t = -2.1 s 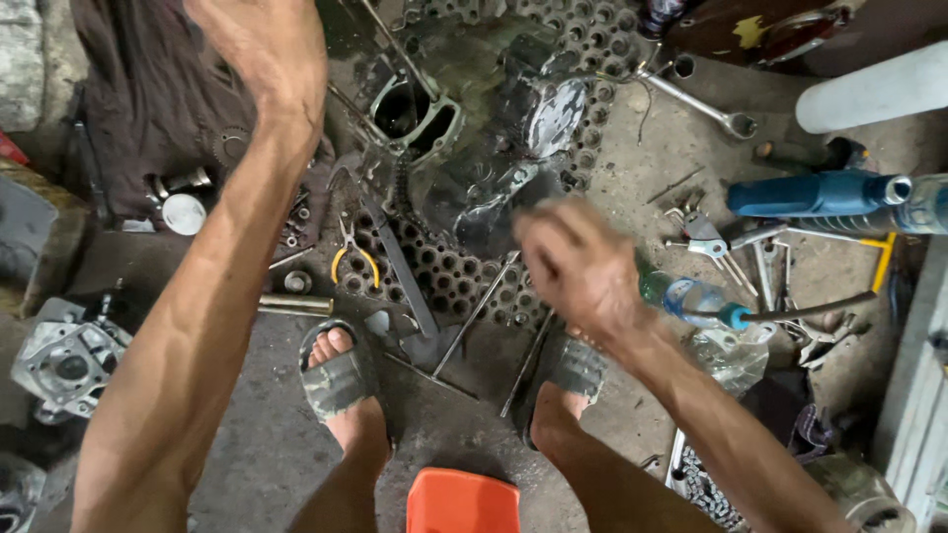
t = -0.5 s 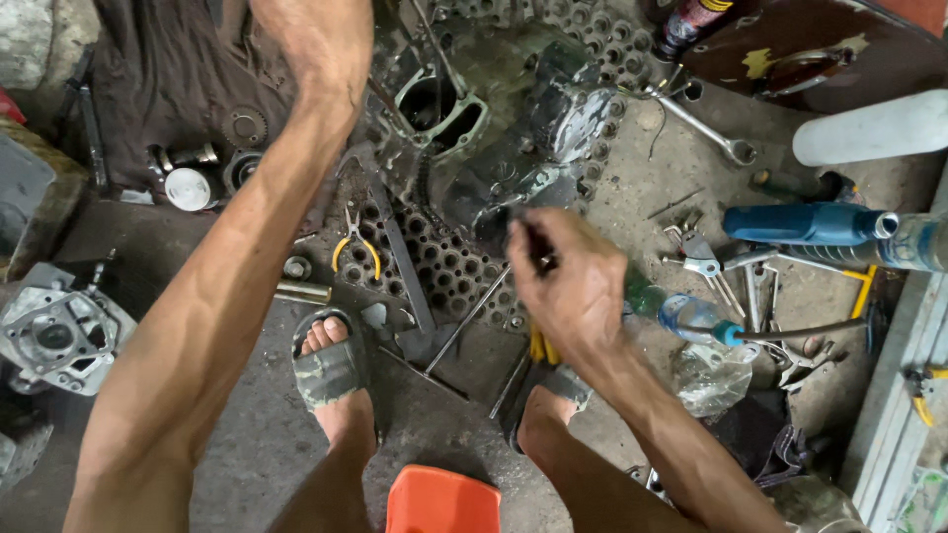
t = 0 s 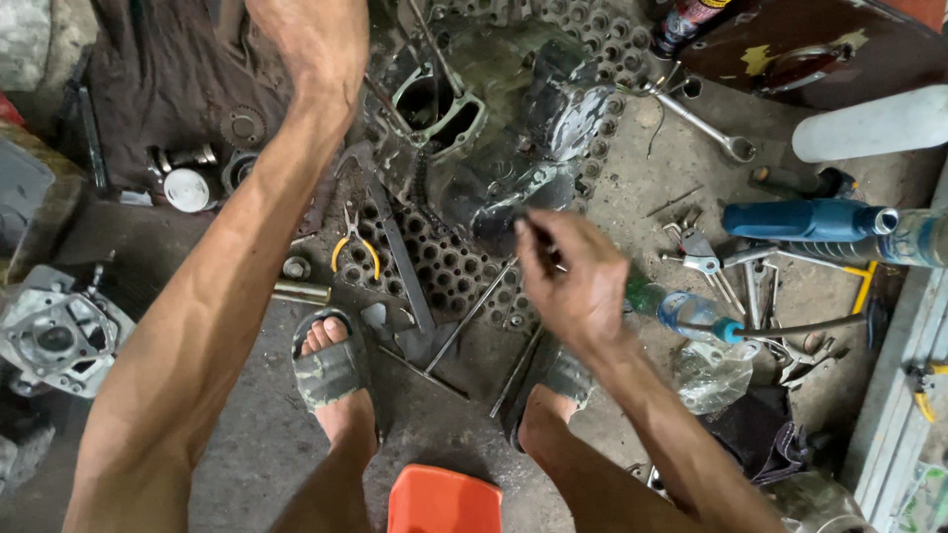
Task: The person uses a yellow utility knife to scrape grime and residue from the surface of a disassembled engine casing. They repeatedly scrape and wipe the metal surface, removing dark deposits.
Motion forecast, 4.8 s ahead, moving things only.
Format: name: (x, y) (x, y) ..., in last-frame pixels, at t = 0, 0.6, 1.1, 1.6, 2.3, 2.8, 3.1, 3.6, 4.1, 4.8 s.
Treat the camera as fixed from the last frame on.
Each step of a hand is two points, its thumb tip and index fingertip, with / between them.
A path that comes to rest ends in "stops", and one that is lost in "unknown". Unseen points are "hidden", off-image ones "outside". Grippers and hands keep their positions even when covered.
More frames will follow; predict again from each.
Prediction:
yellow utility knife: (560, 296) (587, 275) (585, 279) (586, 280) (589, 282) (589, 278) (587, 277) (597, 291) hidden hidden
left hand: (201, 35)/(184, 35) outside outside outside outside outside outside outside outside outside
right hand: (521, 228)/(522, 223) (567, 190)/(568, 187) (567, 186)/(570, 188) (567, 192)/(567, 192) (566, 195)/(566, 192) (562, 195)/(566, 192) (560, 189)/(562, 191) (556, 188)/(547, 190) (541, 199)/(528, 201) (550, 235)/(547, 230)

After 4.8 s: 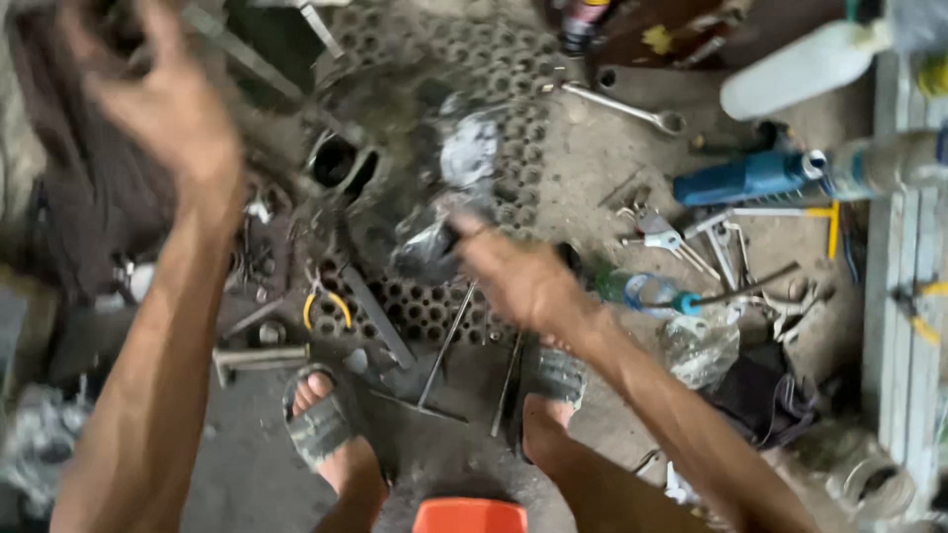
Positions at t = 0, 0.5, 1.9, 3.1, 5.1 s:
yellow utility knife: hidden (568, 309) (506, 320) hidden hidden
grimy engine casing: (406, 172) (405, 185) (388, 191) (384, 197) (407, 124)
left hand: outside (103, 45)/(94, 56) (52, 27)/(61, 34) (53, 33)/(37, 18) unknown
right hand: (477, 257)/(472, 253) (544, 232)/(526, 232) (450, 284)/(462, 215) (450, 354)/(429, 309) (409, 13)/outside

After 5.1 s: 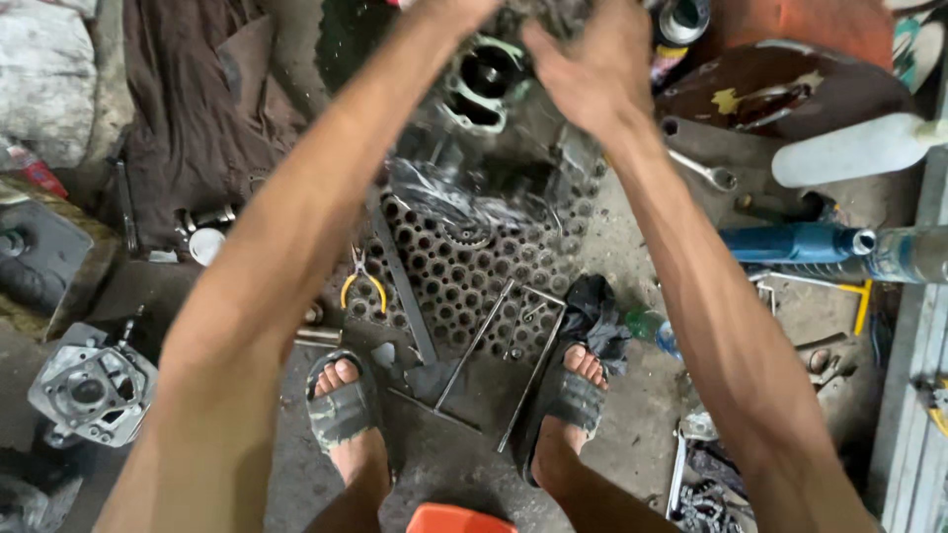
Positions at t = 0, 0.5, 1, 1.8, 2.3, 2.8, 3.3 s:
yellow utility knife: hidden hidden (634, 179) (560, 311) (511, 250) (498, 244) (511, 269)
grimy engine casing: (496, 126) (465, 127) (487, 140) (444, 180) (426, 211) hidden hidden
right hand: (525, 26)/(559, 5) (539, 63)/(557, 79) (597, 158)/(603, 160) (547, 305)/(549, 281) (508, 260)/(513, 223) (491, 255)/(496, 221) (513, 275)/(511, 249)

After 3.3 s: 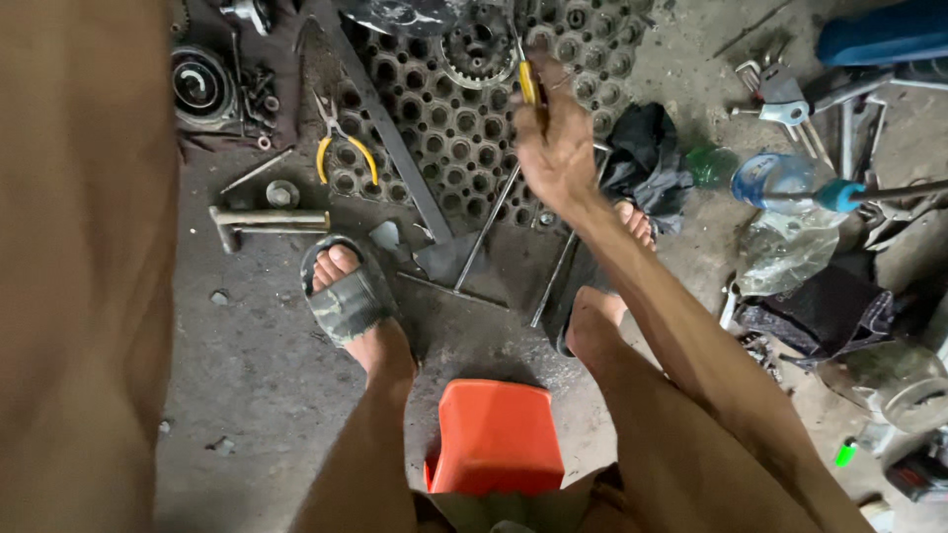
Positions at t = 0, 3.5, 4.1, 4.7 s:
yellow utility knife: (529, 89) hidden (593, 100) (591, 98)
grimy engine casing: hidden (465, 47) (437, 10) outside
right hand: (532, 99)/(528, 56) (605, 10)/(590, 35) (609, 50)/(622, 32) (577, 120)/(603, 100)

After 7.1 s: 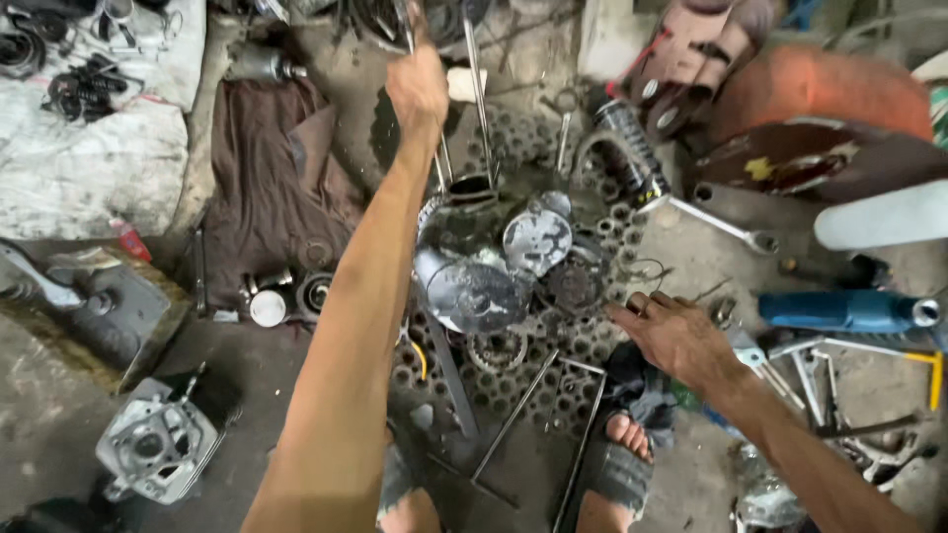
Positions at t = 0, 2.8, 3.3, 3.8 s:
grimy engine casing: (496, 259) (459, 227) (454, 238) (453, 234)
left hand: (425, 36)/(440, 66) (432, 498)/(403, 464) (448, 523)/(411, 495) (441, 525)/(412, 494)
right hand: (635, 334)/(613, 317) (657, 341)/(636, 290) (639, 342)/(606, 319) (649, 297)/(648, 294)

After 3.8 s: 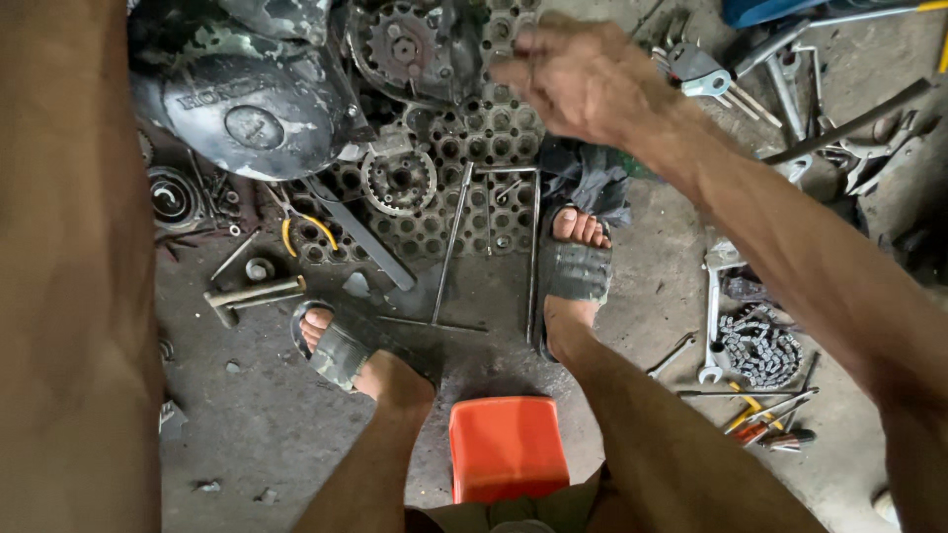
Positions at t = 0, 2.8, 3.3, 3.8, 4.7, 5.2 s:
yellow utility knife: hidden (609, 37) (573, 48) (529, 83) (505, 85) (512, 73)
grimy engine casing: (301, 67) (322, 73) (322, 68) (325, 69) (309, 76) (311, 77)
left hand: (423, 380)/(387, 364) (416, 366)/(365, 351) (403, 363)/(380, 355) (425, 368)/(388, 358) (414, 365)/(372, 355) (400, 360)/(360, 347)
right hand: (532, 56)/(534, 52) (533, 98)/(489, 85) (479, 80)/(455, 55) (527, 104)/(507, 99) (486, 103)/(472, 82) (489, 91)/(469, 68)

